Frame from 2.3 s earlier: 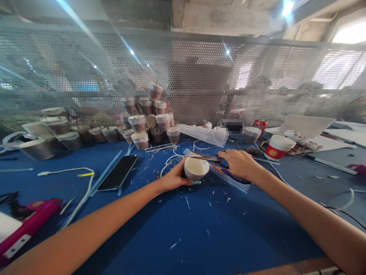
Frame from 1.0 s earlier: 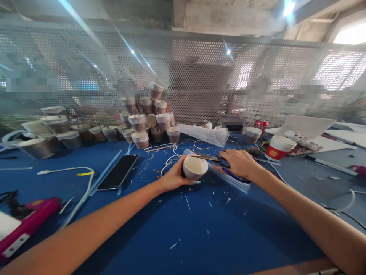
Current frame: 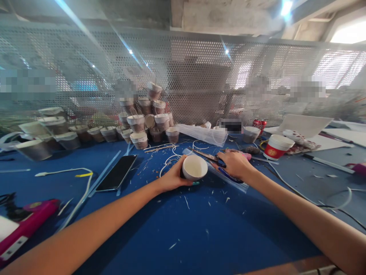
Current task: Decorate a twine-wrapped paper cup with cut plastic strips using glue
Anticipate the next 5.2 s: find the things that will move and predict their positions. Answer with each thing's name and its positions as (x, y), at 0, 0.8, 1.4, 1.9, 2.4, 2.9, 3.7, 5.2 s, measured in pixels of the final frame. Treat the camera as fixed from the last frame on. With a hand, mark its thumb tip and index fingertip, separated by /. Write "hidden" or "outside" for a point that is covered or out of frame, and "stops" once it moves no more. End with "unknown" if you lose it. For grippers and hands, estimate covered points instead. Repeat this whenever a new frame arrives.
twine-wrapped paper cup: (194, 168) (194, 171) (193, 171) (194, 172) (194, 171) (195, 169) (195, 170) (183, 161)
left hand: (194, 185)/(194, 159) (189, 184)/(196, 161) (190, 187)/(196, 163) (197, 188)/(198, 163) (196, 189)/(199, 166) (194, 185)/(196, 158) (192, 185)/(197, 162) (186, 166)/(191, 156)
right hand: (214, 162)/(220, 160) (214, 166)/(218, 159) (214, 166)/(218, 162) (212, 168)/(217, 158) (213, 168)/(217, 158) (215, 164)/(220, 157) (215, 165)/(220, 160) (211, 160)/(219, 168)

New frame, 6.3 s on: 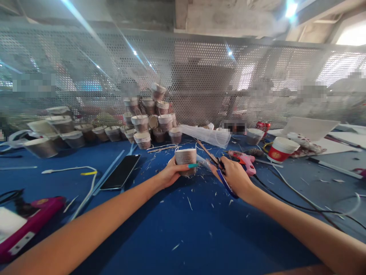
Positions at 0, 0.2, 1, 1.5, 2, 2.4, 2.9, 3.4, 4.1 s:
blue-handled scissors: (218, 164) (213, 168) (211, 167) (214, 164) (215, 164) stops
right hand: (212, 166)/(219, 169) (208, 170)/(217, 169) (206, 170)/(218, 170) (210, 169)/(222, 166) stops

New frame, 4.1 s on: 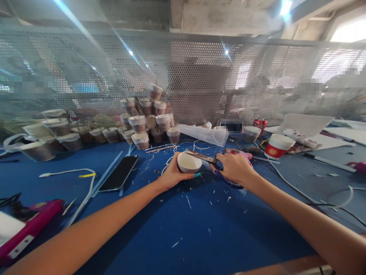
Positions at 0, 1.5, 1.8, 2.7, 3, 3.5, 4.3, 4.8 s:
twine-wrapped paper cup: (189, 163) (193, 166) (193, 167) (193, 168) (193, 168) (194, 168) (195, 169) (196, 171)
left hand: (196, 175)/(188, 156) (198, 180)/(194, 160) (197, 180)/(194, 158) (197, 181)/(194, 159) (197, 181)/(196, 160) (199, 184)/(194, 156) (200, 183)/(197, 162) (200, 184)/(199, 163)
right hand: (209, 165)/(219, 161) (210, 165)/(218, 159) (212, 165)/(219, 160) (214, 164)/(218, 159) (210, 163)/(216, 155) (213, 164)/(217, 157) stops

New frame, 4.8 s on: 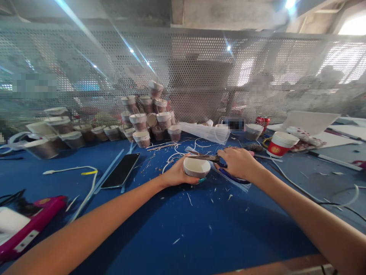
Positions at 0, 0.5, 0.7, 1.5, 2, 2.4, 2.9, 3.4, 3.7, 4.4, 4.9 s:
twine-wrapped paper cup: (197, 169) (198, 170) (199, 172) (198, 168) (197, 170) (198, 172) (198, 166) (197, 169) (198, 169) (185, 159) (181, 157)
left hand: (201, 182)/(200, 160) (201, 184)/(203, 162) (202, 186)/(207, 165) (203, 184)/(201, 158) (200, 187)/(202, 161) (197, 189)/(203, 164) (201, 181)/(201, 158) (199, 185)/(201, 157) (198, 185)/(201, 158) (177, 161)/(194, 150) (184, 159)/(189, 149)

